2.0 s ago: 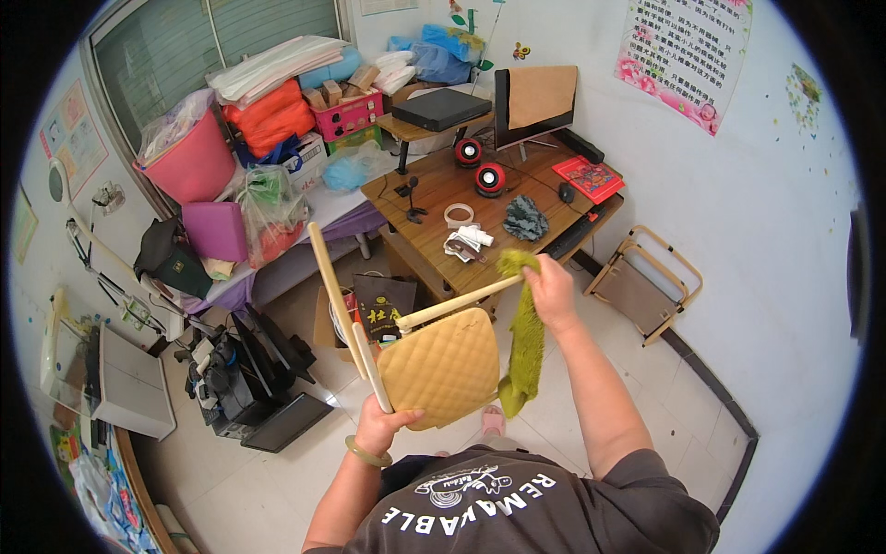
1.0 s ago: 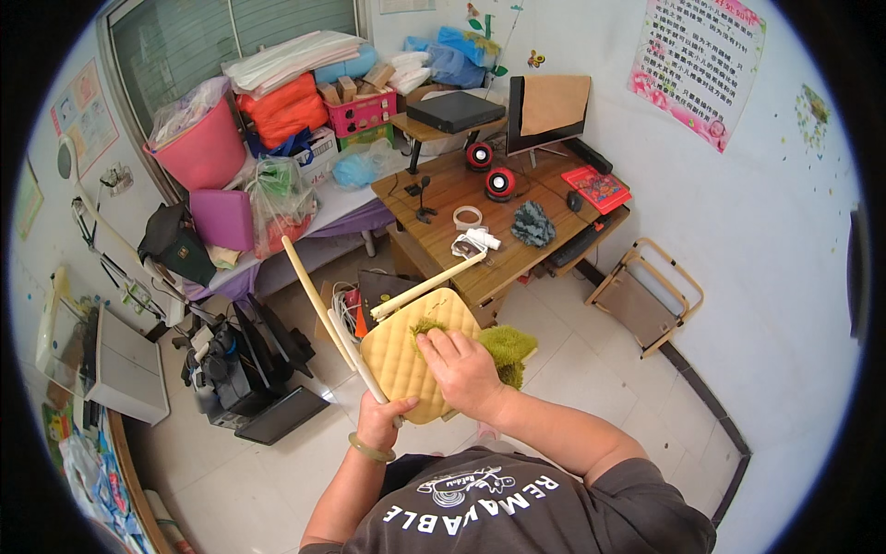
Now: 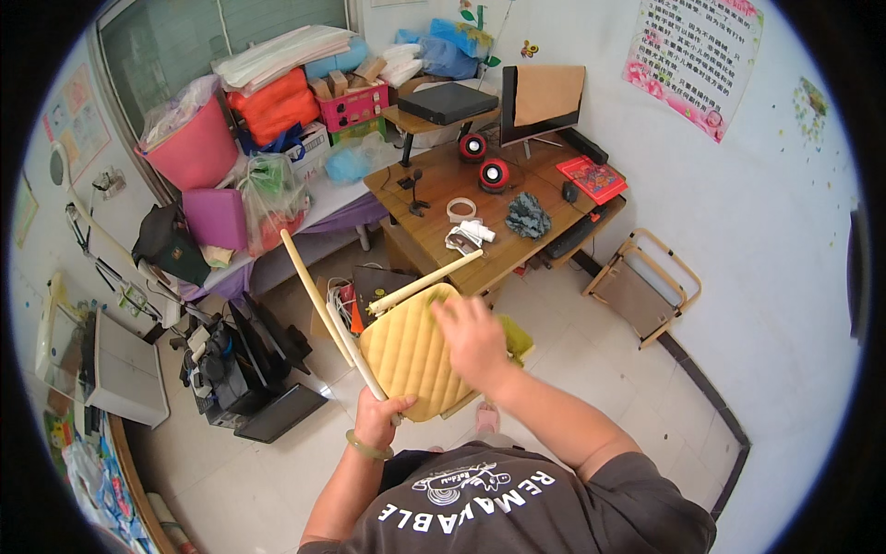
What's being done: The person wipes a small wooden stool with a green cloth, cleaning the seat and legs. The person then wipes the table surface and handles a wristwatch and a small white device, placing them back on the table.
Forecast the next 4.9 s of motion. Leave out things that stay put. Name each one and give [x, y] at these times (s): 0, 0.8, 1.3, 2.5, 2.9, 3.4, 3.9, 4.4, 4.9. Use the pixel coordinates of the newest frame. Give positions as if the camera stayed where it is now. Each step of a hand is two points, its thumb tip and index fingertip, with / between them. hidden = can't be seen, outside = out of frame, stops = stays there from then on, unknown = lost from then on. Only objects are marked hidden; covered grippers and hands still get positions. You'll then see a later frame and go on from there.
cream wifi router with four antennas: [417, 353] [414, 354] [414, 353] [419, 353] [423, 355] [427, 352] [432, 361] [436, 349] [434, 351]
fluffy green cloth: [514, 341] [510, 345] [505, 349] [505, 342] [497, 349] [492, 360] [507, 358] [486, 362] [486, 371]
right hand: [455, 330]/[439, 305] [453, 341]/[441, 316] [453, 350]/[437, 323] [441, 339]/[430, 313] [436, 355]/[421, 328] [416, 380]/[400, 352] [427, 354]/[414, 330] [409, 380]/[392, 355] [426, 404]/[410, 383]

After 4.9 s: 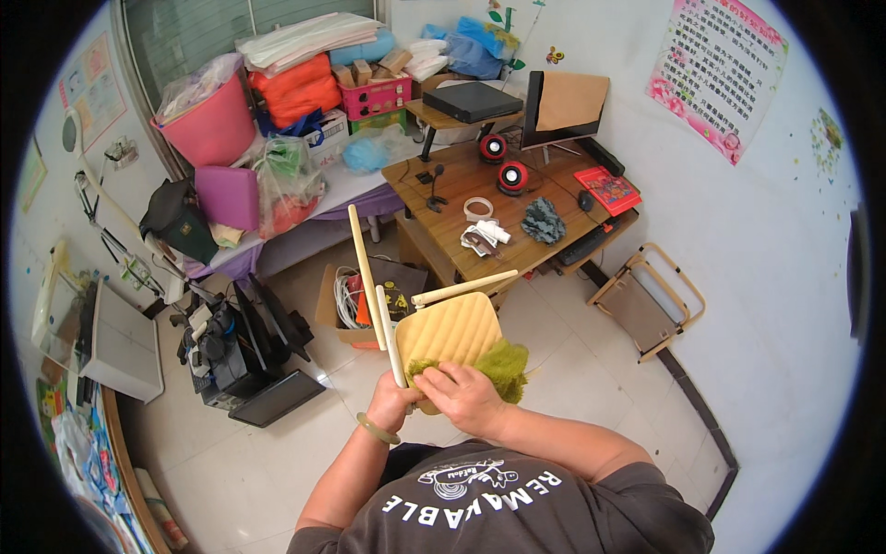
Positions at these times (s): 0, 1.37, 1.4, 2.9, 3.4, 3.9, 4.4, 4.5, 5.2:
cream wifi router with four antennas: [447, 345] [433, 329] [432, 330] [427, 331] [427, 331] [433, 328] [435, 334] [437, 332] [448, 280]
fluffy green cloth: [500, 368] [524, 350] [525, 350] [550, 326] [550, 327] [525, 347] [538, 337] [541, 333] [563, 330]
left hand: [426, 391]/[429, 369] [408, 372]/[409, 343] [408, 372]/[409, 342] [414, 377]/[413, 339] [414, 378]/[412, 338] [413, 375]/[410, 339] [420, 377]/[418, 342] [418, 367]/[419, 340] [417, 309]/[430, 300]
right hand: [437, 397]/[423, 375] [464, 387]/[445, 363] [463, 388]/[444, 364] [466, 338]/[480, 291] [468, 338]/[479, 291] [454, 382]/[436, 356] [478, 306]/[477, 275] [483, 306]/[480, 278] [509, 332]/[495, 303]

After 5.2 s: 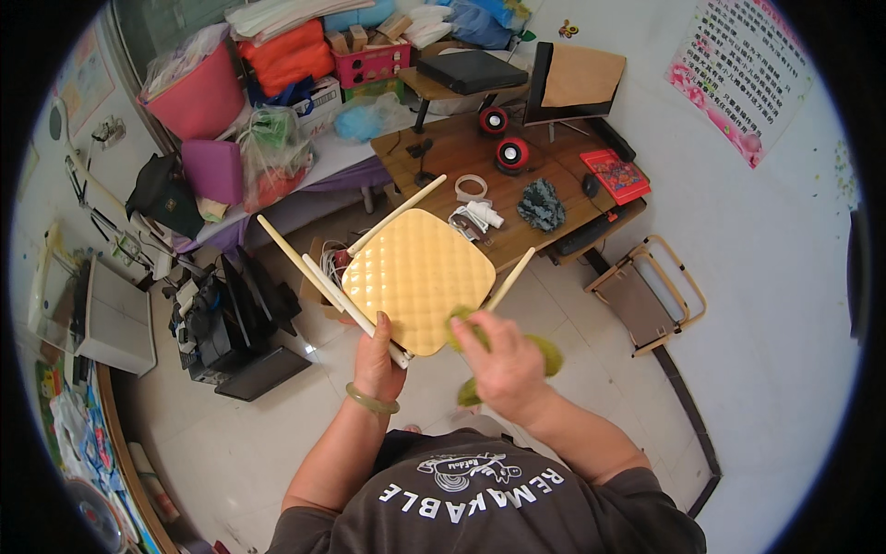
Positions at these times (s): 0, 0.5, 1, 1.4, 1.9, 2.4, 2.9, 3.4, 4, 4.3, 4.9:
cream wifi router with four antennas: [418, 280] [449, 240] [476, 218] [507, 206] [521, 216] [514, 206] [532, 203] stops
fluffy green cloth: [540, 357] [520, 289] [546, 268] [587, 270] [582, 254] [568, 269] [572, 256] [601, 229] [571, 237] [564, 243] [562, 245]
left hand: [379, 313]/[399, 299] [417, 275]/[432, 266] [453, 247]/[461, 244] [490, 238]/[489, 236] [502, 236]/[504, 236] [492, 217]/[495, 219] [514, 211]/[517, 214] [532, 211]/[532, 215] [523, 214]/[523, 222] [519, 221]/[517, 231] [542, 232]/[539, 225]
right hand: [478, 351]/[462, 319] [478, 313]/[466, 280] [511, 286]/[502, 255] [532, 278]/[523, 248] [547, 276]/[539, 251] [583, 253]/[582, 231] [591, 241]/[591, 222] [602, 220]/[596, 204] [564, 219]/[556, 208] [558, 226]/[549, 215] [556, 228]/[548, 217]

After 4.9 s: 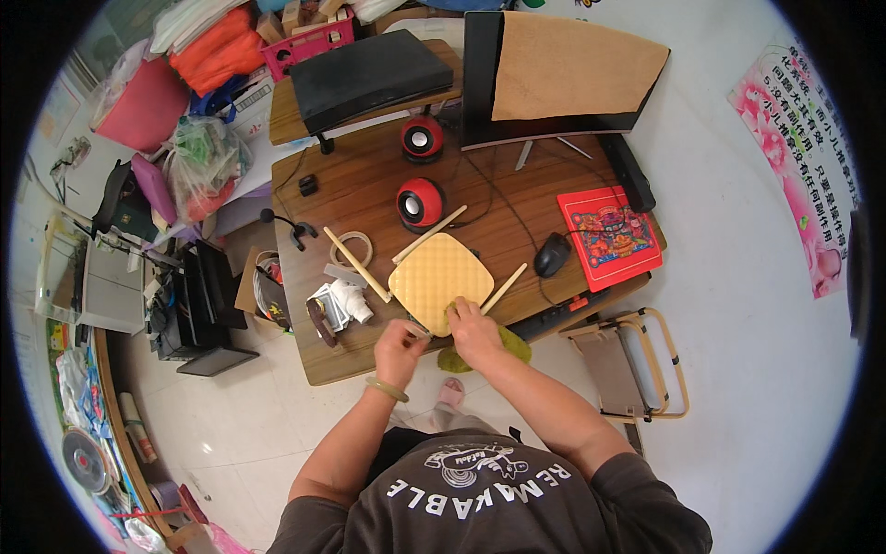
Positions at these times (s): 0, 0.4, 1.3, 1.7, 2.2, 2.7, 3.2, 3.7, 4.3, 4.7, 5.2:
fluffy green cloth: [457, 356] [459, 359] [483, 347] [438, 377] [452, 354] [432, 368] [471, 381] [462, 368] [462, 371] [465, 369] [464, 362]
left hand: [424, 340]/[419, 332] [407, 352]/[409, 311] [417, 348]/[419, 304] [416, 350]/[417, 304] [415, 349]/[418, 303] [415, 348]/[417, 303] [414, 350]/[415, 303] [412, 351]/[415, 303] [379, 293]/[364, 287] [380, 288]/[369, 277] [385, 294]/[375, 281]
right hand: [458, 328]/[454, 309] [465, 327]/[452, 310] [434, 358]/[429, 348] [462, 377]/[452, 367] [455, 359]/[444, 336] [437, 375]/[434, 364] [482, 376]/[486, 360] [443, 383]/[441, 358] [461, 364]/[463, 350] [465, 362]/[468, 351] [462, 356]/[465, 346]

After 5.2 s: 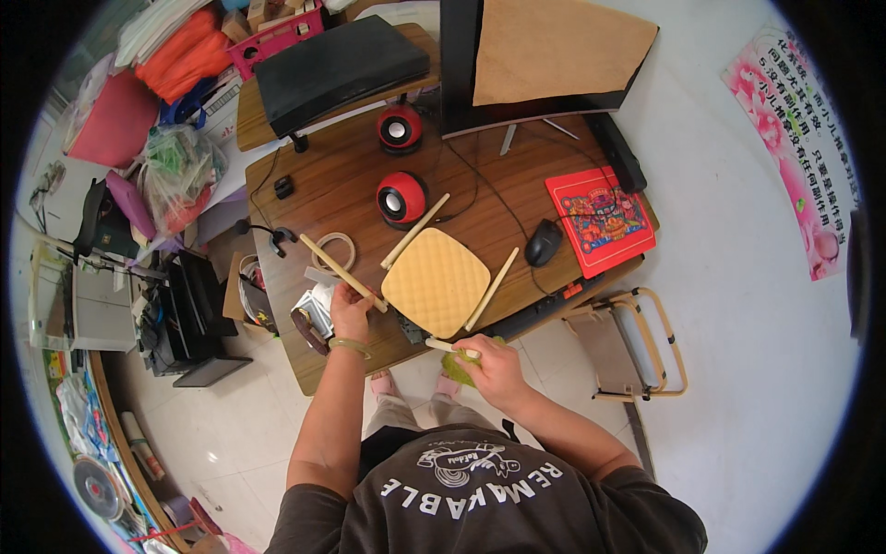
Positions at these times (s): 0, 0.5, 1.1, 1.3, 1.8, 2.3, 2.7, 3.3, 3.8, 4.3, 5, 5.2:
cream wifi router with four antennas: [435, 283] [434, 283] [434, 283] [433, 282] [434, 283] [435, 286] [435, 289] [462, 323] [466, 315] [450, 307] [452, 274] [458, 264]
fluffy green cloth: [460, 366] [455, 364] [448, 361] [449, 361] [450, 358] [458, 358] [510, 359] [456, 339] [494, 342] [473, 326] [579, 332] [567, 360]
left hand: [372, 295]/[361, 282] [380, 304]/[375, 296] [383, 309]/[374, 295] [388, 316]/[373, 307] [412, 309]/[417, 311] [421, 297]/[425, 293] [415, 314]/[418, 301] [430, 344]/[437, 327] [443, 349]/[449, 328] [427, 341]/[429, 319] [418, 300]/[421, 279] [425, 286]/[428, 269]
right hand: [457, 360]/[460, 349] [450, 354]/[453, 343] [442, 355]/[445, 344] [446, 353]/[450, 342] [451, 342]/[455, 330] [463, 342]/[465, 322] [535, 312]/[535, 302] [441, 336]/[448, 290] [490, 290]/[511, 248] [489, 323]/[493, 288] [596, 343]/[605, 320] [591, 357]/[600, 336]

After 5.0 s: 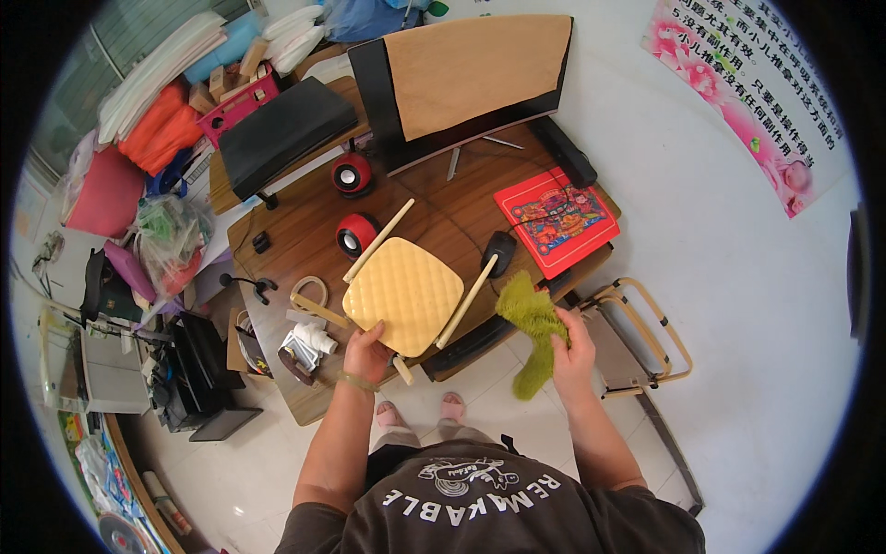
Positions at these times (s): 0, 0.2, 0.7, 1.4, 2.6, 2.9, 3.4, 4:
cream wifi router with four antennas: [403, 295] [409, 285] [419, 267] [309, 215] [262, 134] stops
fluffy green cloth: [533, 328] [529, 358] [517, 360] [484, 360] [364, 327] [367, 328] [374, 329] [397, 339]
left hand: [380, 324]/[384, 306] [385, 311]/[391, 296] [397, 289]/[402, 277] [257, 239]/[281, 223] [236, 143]/[240, 154] [237, 147]/[237, 158] [211, 168]/[215, 170] [356, 366]/[356, 337]
right hand: [554, 336]/[557, 312] [553, 351]/[557, 329] [535, 361]/[534, 338] [501, 360]/[496, 335] [387, 331]/[373, 306] [389, 331]/[376, 305] [401, 330]/[387, 302] [409, 332]/[401, 302]

